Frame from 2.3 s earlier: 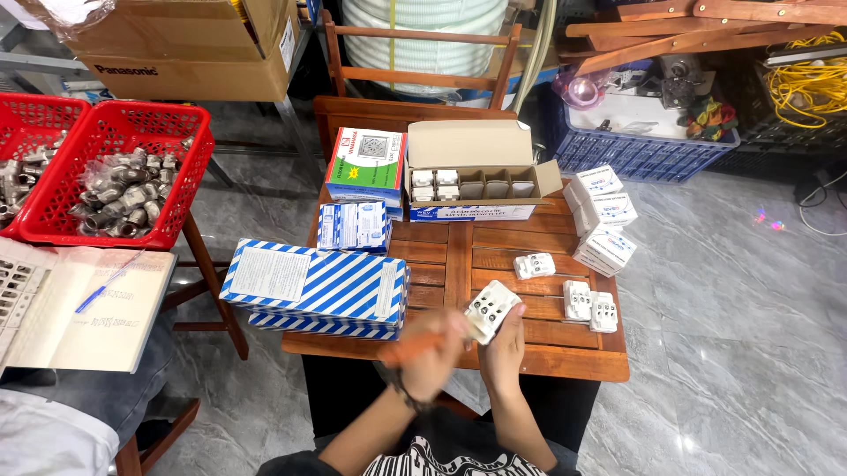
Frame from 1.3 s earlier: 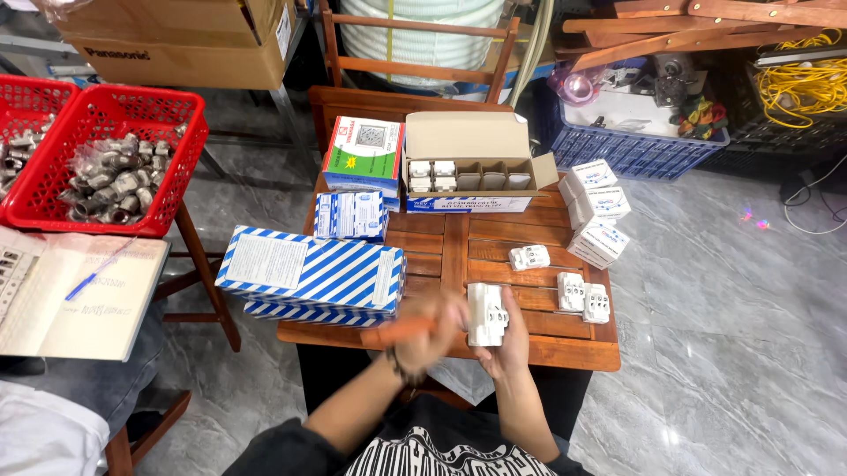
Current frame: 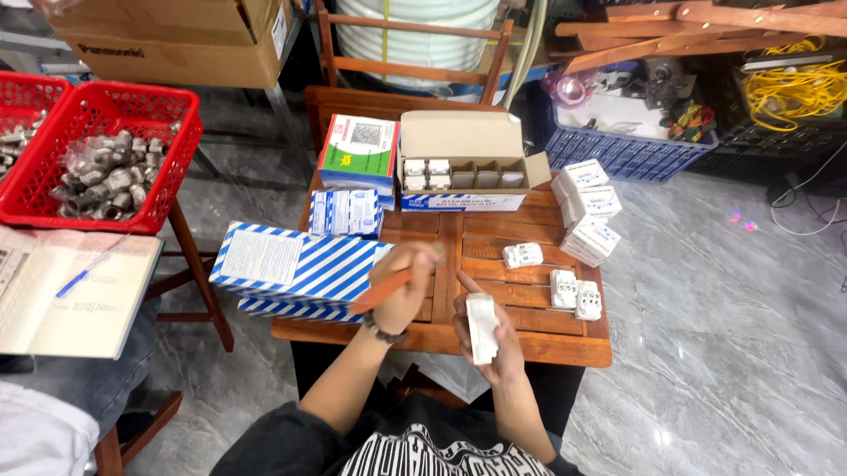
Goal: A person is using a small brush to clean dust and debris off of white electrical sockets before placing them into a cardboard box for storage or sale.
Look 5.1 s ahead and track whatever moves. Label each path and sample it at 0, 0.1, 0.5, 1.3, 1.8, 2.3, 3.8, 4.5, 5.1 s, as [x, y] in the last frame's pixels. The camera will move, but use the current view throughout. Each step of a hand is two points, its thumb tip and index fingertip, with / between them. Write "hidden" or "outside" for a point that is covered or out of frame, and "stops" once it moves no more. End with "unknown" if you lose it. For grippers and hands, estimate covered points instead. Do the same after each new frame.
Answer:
small brush with orange handle: [394, 283] [374, 283] [420, 326] [414, 312] [444, 385] [418, 344] [384, 288] [435, 331] [430, 336]
white electrical socket: [482, 328] [488, 330] [473, 321] [477, 313] [478, 304] [490, 311] [462, 330] [467, 309] [478, 305]
left hand: [426, 252]/[435, 264] [400, 256]/[413, 281] [451, 294]/[457, 316] [436, 288]/[448, 303] [468, 342]/[479, 334] [449, 321]/[455, 338] [413, 266]/[426, 286] [466, 316]/[477, 330] [475, 309]/[474, 331]
right hand: [501, 326]/[460, 276] [500, 334]/[466, 275] [490, 304]/[471, 280] [508, 289]/[474, 278] [506, 273]/[491, 272] [515, 298]/[489, 269] [472, 326]/[449, 297] [485, 300]/[467, 308] [490, 296]/[473, 303]

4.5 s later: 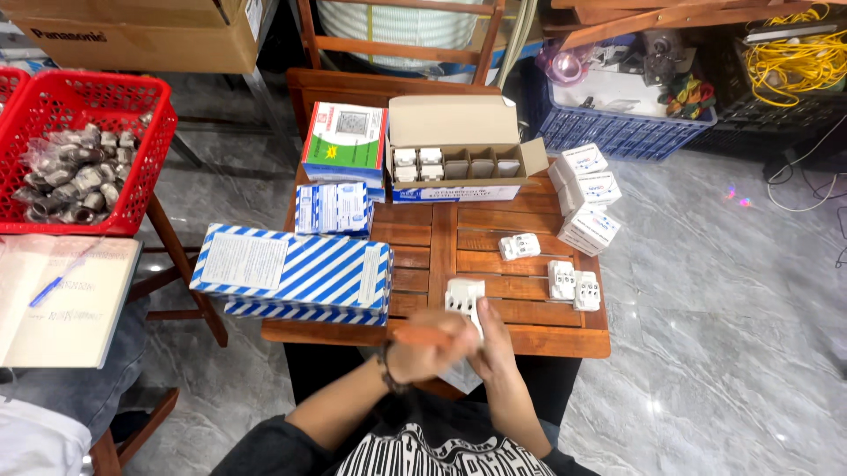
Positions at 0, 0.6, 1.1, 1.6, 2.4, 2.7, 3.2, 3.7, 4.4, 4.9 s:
small brush with orange handle: [431, 337] [426, 344] [428, 347] [438, 305] [433, 289] [433, 292] [432, 289] [429, 294] [447, 323] [454, 336]
white electrical socket: [464, 305] [475, 302] [484, 294] [514, 139] [464, 137] [455, 142] [455, 152] stops
white electrical socket: [519, 246] [519, 246] [519, 246] [519, 246] [519, 246] [519, 246] [519, 246] [519, 246] [510, 252] [475, 270]
left hand: [463, 321]/[476, 335] [473, 316]/[472, 336] [468, 319]/[461, 342] [456, 302]/[438, 323] [444, 284]/[442, 307] [446, 285]/[440, 308] [444, 284]/[441, 307] [444, 290]/[440, 311] [471, 321]/[479, 324] [498, 312]/[496, 309]
right hand: [483, 298]/[464, 305] [488, 294]/[470, 301] [506, 288]/[481, 285] [505, 139]/[537, 106] [454, 136]/[479, 121] [444, 150]/[468, 128] [440, 138]/[469, 124] [519, 264]/[513, 225] [529, 244]/[495, 234] [502, 274]/[474, 270]

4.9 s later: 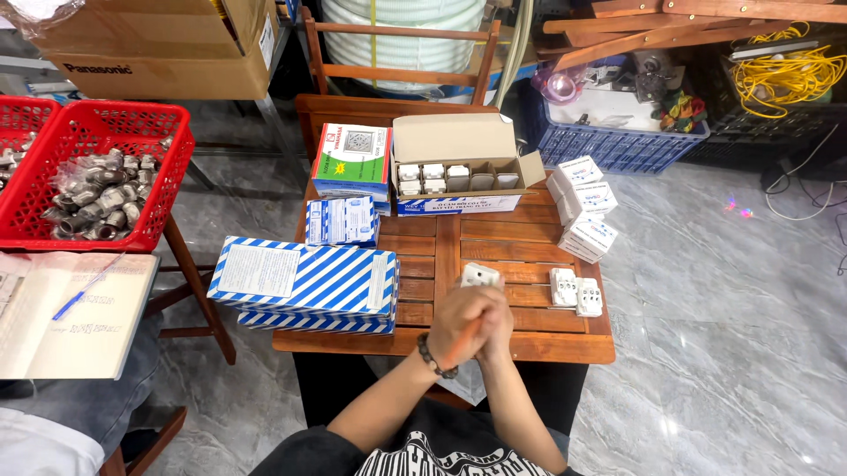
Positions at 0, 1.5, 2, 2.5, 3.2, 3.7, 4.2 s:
small brush with orange handle: [463, 337] [440, 354] [417, 377] [441, 383] [443, 389] [379, 295] [390, 315]
white electrical socket: [480, 280] [497, 297] [493, 299] [483, 316] [484, 319] [470, 321] [470, 328]
left hand: [505, 313]/[503, 312] [465, 308]/[474, 318] [446, 343]/[457, 343] [491, 347]/[495, 347] [487, 339]/[473, 354] [418, 281]/[434, 295] [441, 296]/[456, 303]
right hand: [507, 280]/[480, 278] [523, 285]/[496, 270] [512, 279]/[483, 275] [492, 291]/[465, 298] [492, 291]/[452, 288] [477, 333]/[455, 290] [471, 346]/[463, 303]

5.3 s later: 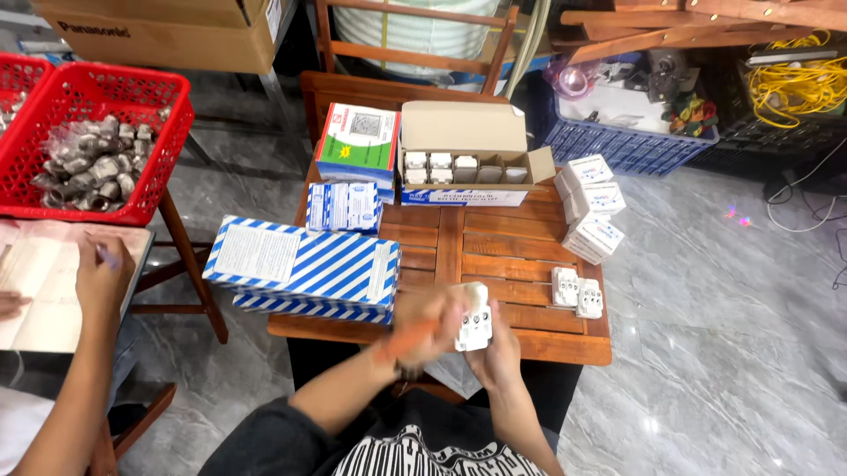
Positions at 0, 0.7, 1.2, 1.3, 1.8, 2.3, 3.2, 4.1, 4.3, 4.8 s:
small brush with orange handle: [421, 331] [428, 330] [421, 332] [433, 314] [410, 332] [410, 355] [388, 313] [440, 410] [442, 399] [441, 373]
white electrical socket: [472, 317] [479, 311] [482, 299] [477, 312] [484, 302] [490, 296] [498, 305] [496, 321] stops
left hand: [467, 314]/[477, 311] [467, 303]/[468, 318] [479, 302]/[480, 321] [477, 296]/[478, 312] [451, 307]/[459, 325] [454, 318]/[461, 331] [420, 296]/[428, 300] [486, 388]/[483, 376] [487, 418]/[477, 404] [487, 338]/[469, 351]
right hand: [495, 301]/[468, 302] [502, 305]/[490, 276] [503, 306]/[489, 273] [496, 308]/[485, 274] [504, 303]/[494, 272] [511, 296]/[510, 267] [524, 288]/[478, 280] [504, 316]/[487, 310] [520, 306]/[481, 298] [516, 306]/[479, 299]

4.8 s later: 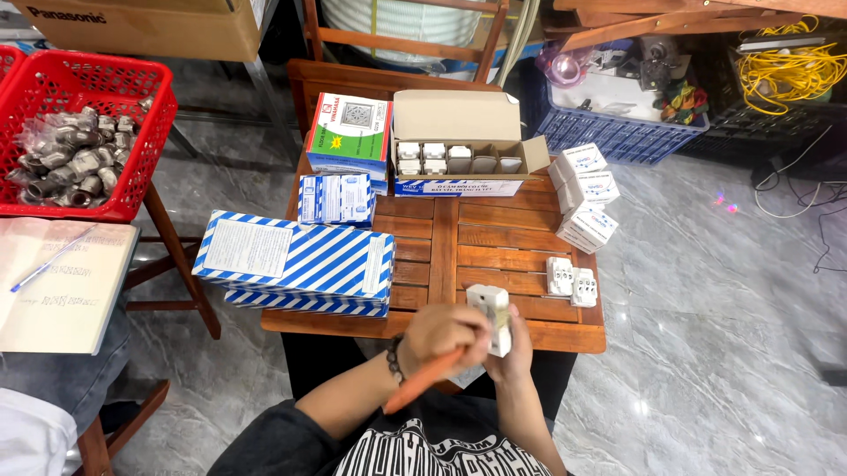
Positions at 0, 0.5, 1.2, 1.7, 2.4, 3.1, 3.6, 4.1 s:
small brush with orange handle: [439, 366] [415, 292] [427, 270] [414, 322] [447, 358] [420, 330] [418, 335] [419, 341]
white electrical socket: [491, 319] [501, 316] [495, 325] [503, 312] [559, 267] [479, 134] [466, 152] [462, 167]
left hand: [485, 330]/[467, 344] [451, 278]/[443, 297] [460, 265]/[444, 284] [463, 315]/[460, 321] [476, 352]/[461, 362] [443, 325]/[433, 333] [441, 330]/[434, 337] [443, 334]/[436, 340]
right hand: [512, 297]/[475, 291] [509, 327]/[493, 289] [502, 343]/[493, 298] [526, 292]/[484, 287] [589, 259]/[556, 234] [462, 137]/[486, 122] [453, 155]/[489, 145] [468, 145]/[476, 145]

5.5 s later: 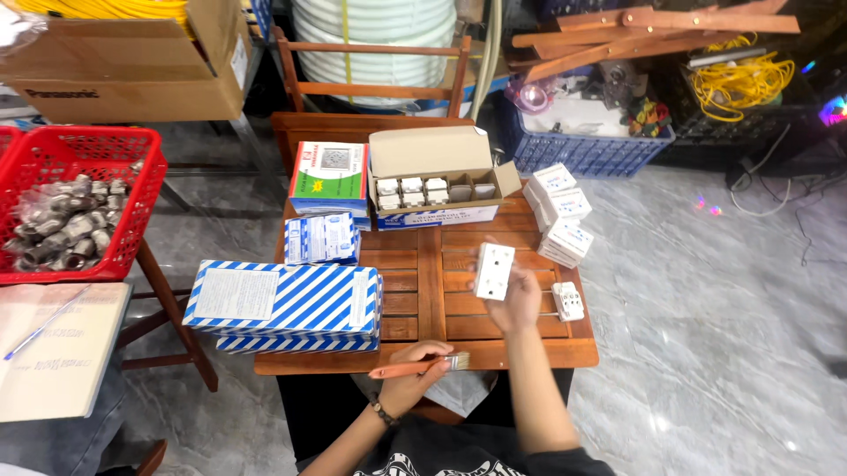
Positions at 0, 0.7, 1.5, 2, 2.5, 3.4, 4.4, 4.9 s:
small brush with orange handle: [418, 366] [443, 367] [422, 349] [422, 365] [428, 357] [366, 300] [393, 294] [422, 373]
white electrical socket: [494, 271] [470, 301] [478, 305] [481, 312] [475, 323] [471, 324] [470, 315] [469, 316]
left hand: [447, 362]/[449, 353] [479, 336]/[468, 343] [463, 325]/[451, 336] [470, 371]/[465, 364] [479, 351]/[457, 357] [406, 288]/[405, 296] [434, 292]/[432, 297] [468, 347]/[464, 350]
right hand: [510, 270]/[486, 241] [490, 281]/[465, 261] [499, 284]/[470, 265] [501, 290]/[468, 273] [488, 294]/[461, 279] [479, 320]/[453, 287] [492, 298]/[455, 294] [493, 300]/[464, 280]

